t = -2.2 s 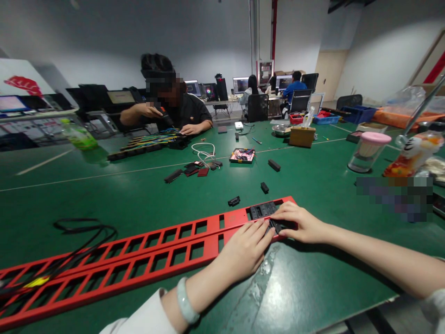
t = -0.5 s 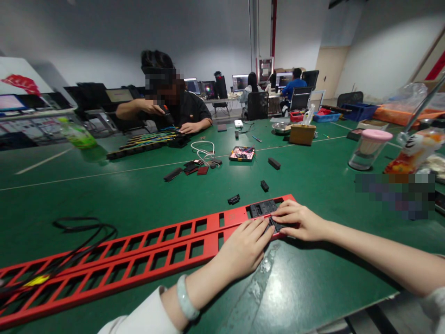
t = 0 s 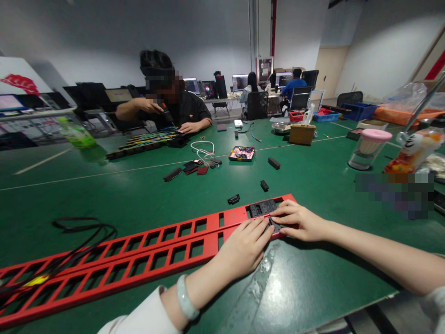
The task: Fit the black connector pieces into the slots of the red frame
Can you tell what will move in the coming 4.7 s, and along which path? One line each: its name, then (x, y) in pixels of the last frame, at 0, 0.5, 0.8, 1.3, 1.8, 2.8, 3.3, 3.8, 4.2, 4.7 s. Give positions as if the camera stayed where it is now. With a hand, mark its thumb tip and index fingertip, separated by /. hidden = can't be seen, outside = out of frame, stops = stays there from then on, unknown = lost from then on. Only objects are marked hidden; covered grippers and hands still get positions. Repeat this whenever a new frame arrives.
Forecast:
black connector piece: (264, 186) (264, 186) (264, 186) (263, 186) (271, 188) (283, 221) (282, 222) stops
right hand: (283, 235)/(270, 223) (282, 224)/(270, 215) (270, 195)/(261, 182) (269, 192)/(261, 180) (273, 194)/(268, 186) (285, 234)/(276, 215) stops

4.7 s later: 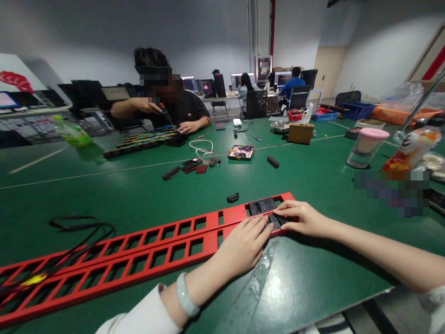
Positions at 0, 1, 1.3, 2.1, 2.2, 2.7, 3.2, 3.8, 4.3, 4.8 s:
black connector piece: (233, 198) (233, 198) (233, 198) (233, 198) (233, 198) (228, 205) (286, 206) (286, 213) (285, 216) (284, 217)
right hand: (283, 230)/(272, 215) (285, 227)/(272, 214) (285, 229)/(272, 216) (254, 204)/(248, 198) (239, 200)/(235, 193) (226, 201)/(228, 199) (290, 211)/(285, 206) (291, 224)/(282, 204) (290, 227)/(279, 207) (289, 228)/(279, 207)

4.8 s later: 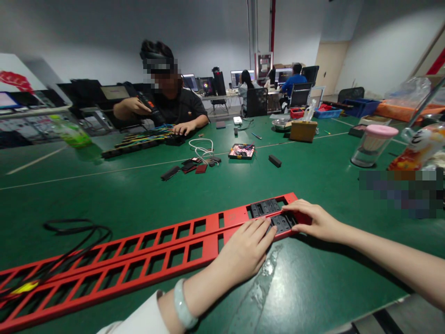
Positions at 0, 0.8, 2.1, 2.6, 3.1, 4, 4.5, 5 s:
left hand: (268, 252)/(277, 232) (267, 252)/(277, 231) (266, 251)/(278, 231) (266, 251)/(277, 230) (266, 251)/(278, 231) (264, 251)/(275, 231) (266, 251)/(275, 232) (266, 230)/(261, 210)
right hand: (294, 231)/(282, 210) (294, 228)/(282, 211) (296, 230)/(284, 222) (295, 231)/(284, 224) (294, 234)/(285, 228) (292, 221)/(282, 213) (275, 203)/(270, 198) (270, 206)/(266, 201)

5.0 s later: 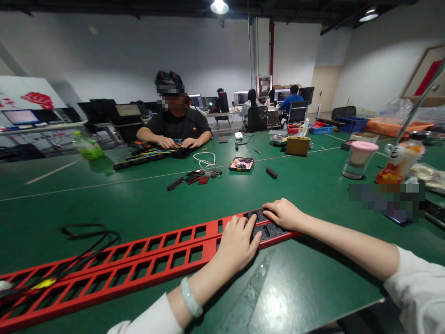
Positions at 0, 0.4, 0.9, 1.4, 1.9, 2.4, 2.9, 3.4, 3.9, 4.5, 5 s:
bunch of black connector pieces: (259, 216) (259, 213) (259, 214) (257, 214) (257, 213) (257, 214) (258, 213) (258, 213) (257, 213) (256, 213) (252, 207)
left hand: (260, 233)/(257, 216) (256, 216)/(255, 213) (255, 215)/(251, 210) (254, 215)/(251, 209) (255, 216)/(252, 212) (253, 216)/(252, 212) (254, 217)/(251, 212) (258, 216)/(252, 213) (256, 218)/(251, 215) (254, 215)/(252, 216) (246, 203)/(243, 204)
right hand: (265, 212)/(262, 209) (263, 212)/(262, 209) (262, 212)/(262, 210) (262, 212)/(262, 210) (262, 214)/(263, 210) (261, 214)/(263, 210) (256, 214)/(266, 212) (261, 212)/(263, 211) (262, 212)/(263, 211) (260, 211)/(265, 211) (256, 216)/(266, 210)

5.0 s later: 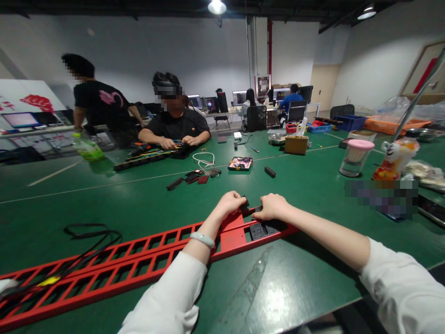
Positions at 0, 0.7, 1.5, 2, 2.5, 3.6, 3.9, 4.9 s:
black connector piece: (277, 225) (277, 225) (268, 225) (266, 213) (274, 195) hidden hidden hidden
bunch of black connector pieces: (250, 206) (245, 203) (252, 203) (252, 203) (252, 203) (252, 203) (257, 200) (267, 195)
bunch of black connector pieces: (258, 231) (258, 231) (255, 231) (255, 232) (260, 233) (256, 205) (255, 197) hidden
left hand: (244, 202)/(242, 203) (244, 203)/(239, 203) (249, 209)/(245, 205) (258, 223)/(252, 219) (262, 228)/(258, 225) (260, 227)/(257, 225) (261, 198)/(257, 199) (264, 181)/(256, 185)
right hand: (254, 215)/(264, 209) (246, 200)/(257, 196) (265, 229)/(271, 218) (263, 210)/(272, 213) (273, 195)/(280, 193) (274, 193)/(281, 189) (271, 194)/(272, 189) (271, 187)/(270, 190)

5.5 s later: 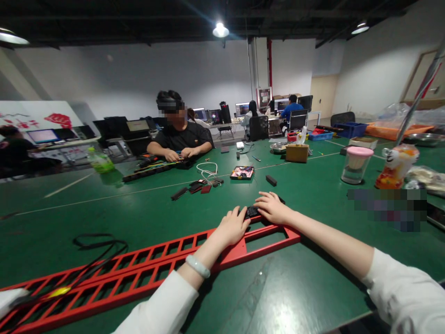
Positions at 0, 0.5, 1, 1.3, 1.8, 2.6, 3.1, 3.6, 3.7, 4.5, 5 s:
bunch of black connector pieces: (252, 212) (245, 215) (245, 215) (245, 215) (244, 215) (241, 217) (238, 216) (237, 218) (237, 218) (244, 216) (244, 216)
left hand: (249, 219)/(246, 207) (245, 228)/(239, 217) (244, 231)/(239, 222) (245, 231)/(239, 221) (245, 232)/(239, 221) (243, 234)/(239, 222) (240, 238)/(239, 224) (240, 240)/(238, 225) (241, 240)/(238, 225) (240, 244)/(240, 226) (240, 244)/(242, 227)
right hand: (260, 210)/(254, 207) (248, 217)/(241, 211) (253, 215)/(247, 212) (250, 217)/(247, 212) (248, 215)/(245, 211) (244, 221)/(238, 216) (241, 223)/(237, 222) (237, 222)/(233, 217) (237, 223)/(233, 217) (251, 237)/(241, 222) (251, 237)/(242, 222)

